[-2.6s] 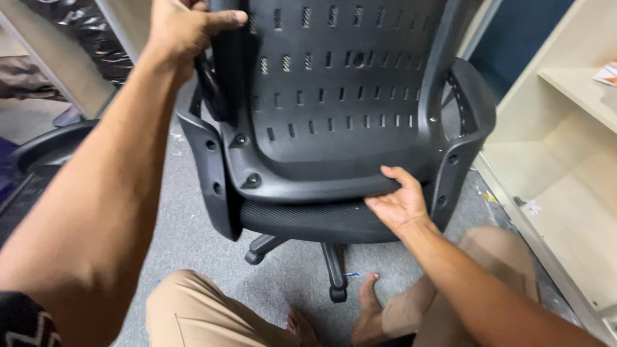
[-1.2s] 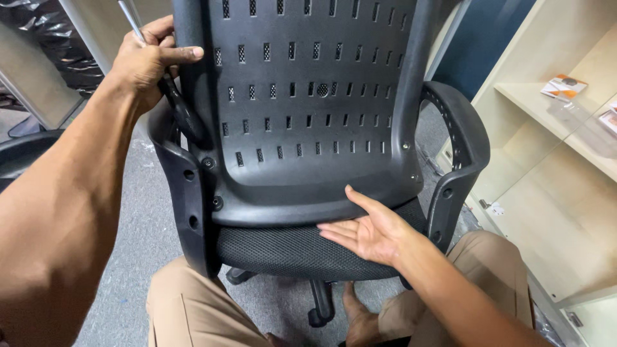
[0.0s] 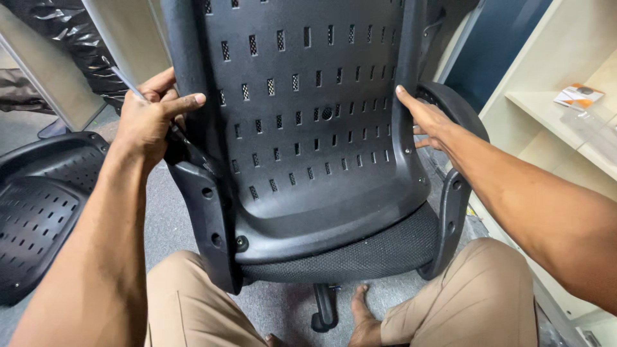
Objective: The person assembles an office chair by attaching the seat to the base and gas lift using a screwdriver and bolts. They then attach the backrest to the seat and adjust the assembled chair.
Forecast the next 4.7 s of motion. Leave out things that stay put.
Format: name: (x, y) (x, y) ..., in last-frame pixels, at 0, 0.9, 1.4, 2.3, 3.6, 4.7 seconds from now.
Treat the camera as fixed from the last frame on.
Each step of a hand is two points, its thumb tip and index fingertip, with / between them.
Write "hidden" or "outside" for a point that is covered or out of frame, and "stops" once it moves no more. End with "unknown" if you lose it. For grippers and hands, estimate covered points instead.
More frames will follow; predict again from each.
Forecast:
black perforated chair backrest: (307, 116) (308, 125) (318, 130) (322, 129) (322, 124) (308, 122)
black-handled screwdriver: (169, 125) (142, 130) (141, 133) (130, 119) (120, 175) (111, 202)
office chair seat with armrests and wheeled base: (333, 258) (326, 299) stops
left hand: (202, 103)/(198, 71) (175, 93)/(177, 73) (155, 64)/(154, 93) (104, 31)/(132, 92) (127, 92)/(139, 135) (162, 151)/(153, 167)
right hand: (399, 88)/(401, 103) (417, 106)/(432, 120) (446, 107)/(456, 124) (477, 99)/(469, 118) (526, 98)/(483, 86) (427, 106)/(435, 112)

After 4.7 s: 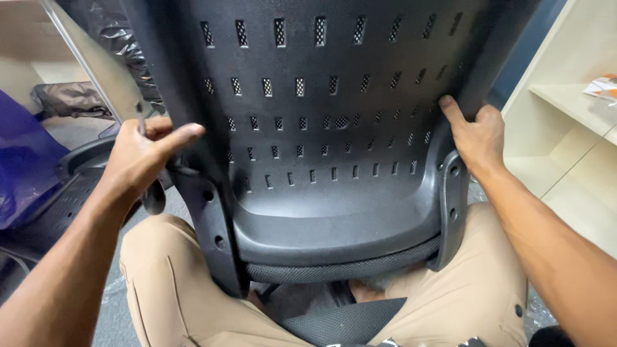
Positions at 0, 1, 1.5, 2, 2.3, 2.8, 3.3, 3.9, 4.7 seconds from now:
black perforated chair backrest: (326, 111) (329, 116) (329, 122) (330, 121) (330, 120) (331, 125) (326, 122) (325, 122) (313, 119)
black-handled screwdriver: (149, 173) (142, 173) (140, 177) (142, 174) (142, 175) (144, 182) (141, 191) (253, 200) (267, 216)
left hand: (194, 131)/(185, 146) (194, 105)/(169, 140) (186, 116)/(152, 152) (203, 133)/(166, 156) (198, 130)/(177, 153) (192, 135)/(176, 162) (188, 135)/(180, 145) (285, 136)/(284, 158) (301, 166)/(306, 176)
right hand: (443, 100)/(453, 107) (457, 103)/(462, 117) (471, 103)/(479, 134) (450, 139)/(457, 124) (448, 147)/(455, 132) (445, 141)/(462, 124) (462, 126)/(461, 119) (459, 127)/(454, 133) (446, 145)/(458, 108)

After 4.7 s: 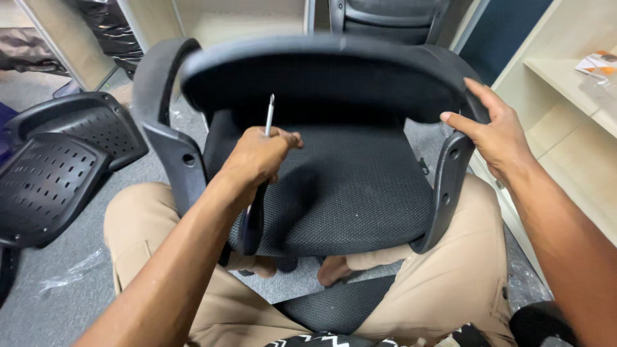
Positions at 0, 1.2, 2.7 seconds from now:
black-handled screwdriver: (258, 188) (293, 182) (352, 149)
small metal bolts: hidden (291, 170) (278, 151)
left hand: (294, 136)/(300, 147) (263, 142)/(297, 142) (280, 152)/(294, 145)
right hand: (445, 118)/(460, 79) (307, 209)/(308, 200) (367, 162)/(365, 154)

